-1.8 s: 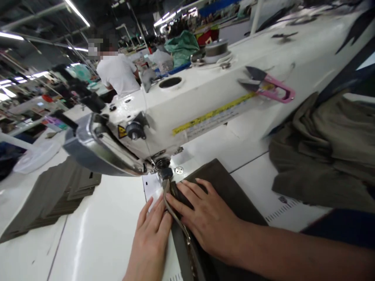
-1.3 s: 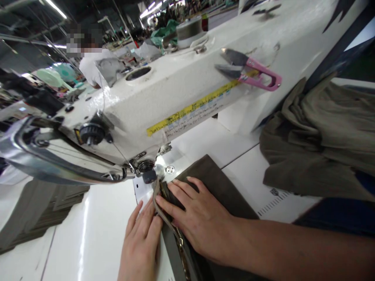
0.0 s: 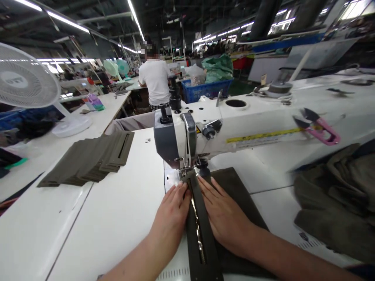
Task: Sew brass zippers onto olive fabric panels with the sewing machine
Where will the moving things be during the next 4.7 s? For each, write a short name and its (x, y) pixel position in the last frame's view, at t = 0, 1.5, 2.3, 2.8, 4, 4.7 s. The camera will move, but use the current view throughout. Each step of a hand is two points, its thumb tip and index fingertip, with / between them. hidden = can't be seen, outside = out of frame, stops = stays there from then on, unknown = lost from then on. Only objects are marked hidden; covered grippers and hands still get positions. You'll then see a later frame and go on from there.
olive fabric panel with brass zipper: (211, 220) (210, 218) (207, 201) (216, 203) (213, 187) (205, 176)
left hand: (186, 204)/(193, 193) (186, 196)/(190, 187) (184, 187)/(189, 184) (182, 199)/(190, 191) (185, 193)/(190, 187) (179, 190)/(187, 183)
right hand: (205, 209)/(189, 189) (203, 203)/(190, 184) (201, 216)/(190, 197) (201, 247)/(190, 233) (198, 219)/(190, 214) (193, 196)/(190, 190)

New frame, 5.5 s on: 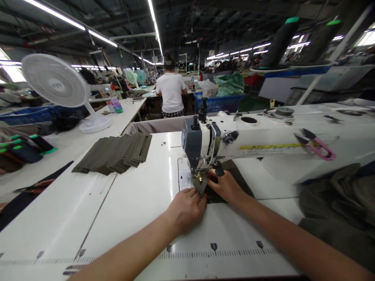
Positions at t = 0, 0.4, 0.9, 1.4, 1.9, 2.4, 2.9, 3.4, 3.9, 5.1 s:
olive fabric panel with brass zipper: (214, 183) (213, 183) (215, 185) (221, 180) (222, 179) (220, 172) (216, 172) (213, 173) (211, 172) (227, 187)
left hand: (204, 199)/(206, 198) (204, 200)/(204, 201) (205, 208)/(201, 208) (199, 206)/(204, 200) (201, 198)/(203, 197) (200, 185)/(202, 186) (196, 186)/(199, 186) (197, 181)/(201, 181) (197, 179)/(198, 181) (212, 195)/(215, 200)
right hand: (206, 177)/(205, 178) (208, 173)/(207, 172) (209, 175)/(209, 177) (210, 208)/(202, 201) (210, 201)/(206, 202) (208, 188)/(203, 190) (208, 186)/(201, 179) (208, 180)/(200, 179) (206, 178)/(200, 179) (226, 217)/(212, 219)

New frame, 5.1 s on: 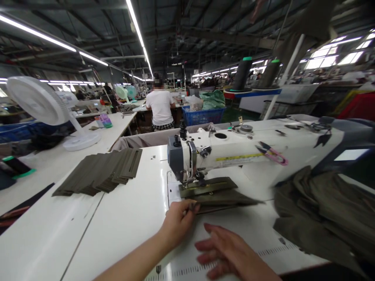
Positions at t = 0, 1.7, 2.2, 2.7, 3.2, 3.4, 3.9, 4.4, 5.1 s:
olive fabric panel with brass zipper: (211, 197) (213, 203) (219, 206) (213, 202) (212, 204) (213, 204) (213, 204) (211, 204) (209, 205)
left hand: (197, 206)/(202, 211) (232, 234)/(240, 219) (197, 206)/(198, 203) (183, 191)/(185, 191) (184, 195)/(187, 195) (185, 193)/(186, 194) (185, 191)/(185, 194) (183, 190)/(184, 193) (183, 189)/(184, 194)

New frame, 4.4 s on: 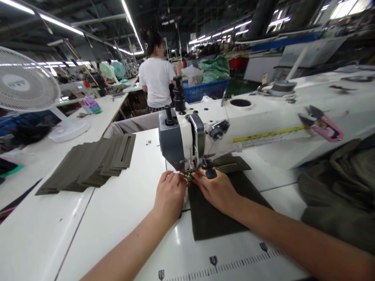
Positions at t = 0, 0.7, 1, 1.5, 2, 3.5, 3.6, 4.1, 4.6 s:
olive fabric panel with brass zipper: (220, 195) (218, 196) (217, 195) (207, 218) (206, 240) (227, 219) (222, 217) (222, 218) (224, 213)
left hand: (185, 181)/(186, 184) (184, 180)/(186, 185) (183, 180)/(185, 183) (189, 209)/(194, 208) (188, 200)/(199, 195) (185, 221)/(192, 222) (187, 235)/(197, 232) (192, 206)/(198, 194) (190, 203)/(193, 200)
right hand: (196, 179)/(192, 177) (195, 178)/(192, 180) (194, 177)/(193, 177) (233, 250)/(217, 234) (219, 214)/(223, 230) unknown

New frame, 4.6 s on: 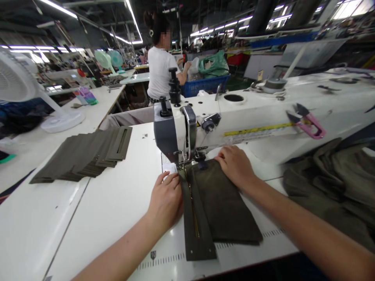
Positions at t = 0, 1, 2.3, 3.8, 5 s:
olive fabric panel with brass zipper: (214, 203) (210, 208) (211, 198) (206, 178) (202, 180)
left hand: (182, 193)/(186, 191) (184, 189)/(191, 182) (184, 205)/(190, 196) (180, 181)/(186, 177) (179, 190)/(189, 180)
right hand: (218, 156)/(218, 160) (191, 184)/(185, 172) (204, 234)/(192, 215) (193, 198)/(184, 192) (188, 164)/(191, 167)

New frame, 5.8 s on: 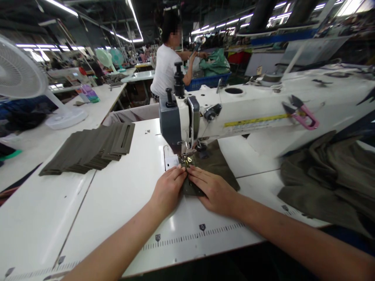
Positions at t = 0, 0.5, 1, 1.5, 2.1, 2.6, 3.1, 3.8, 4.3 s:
olive fabric panel with brass zipper: (206, 168) (207, 166) (204, 160) (205, 164) (204, 158) (201, 159) (198, 157) (198, 157) (195, 157)
left hand: (183, 180)/(190, 175) (182, 177)/(190, 171) (180, 180)/(187, 172) (182, 182)/(186, 181) (184, 171)/(186, 171) (182, 176)/(186, 174) (182, 167)/(186, 168) (180, 167)/(184, 168) (184, 171)/(185, 169)
right hand: (197, 191)/(186, 177) (197, 188)/(185, 172) (193, 173)/(190, 176) (197, 183)/(188, 178) (192, 171)/(186, 168) (197, 173)/(188, 169) (193, 166)/(186, 166) (191, 165)/(186, 166) (207, 160)/(205, 161)

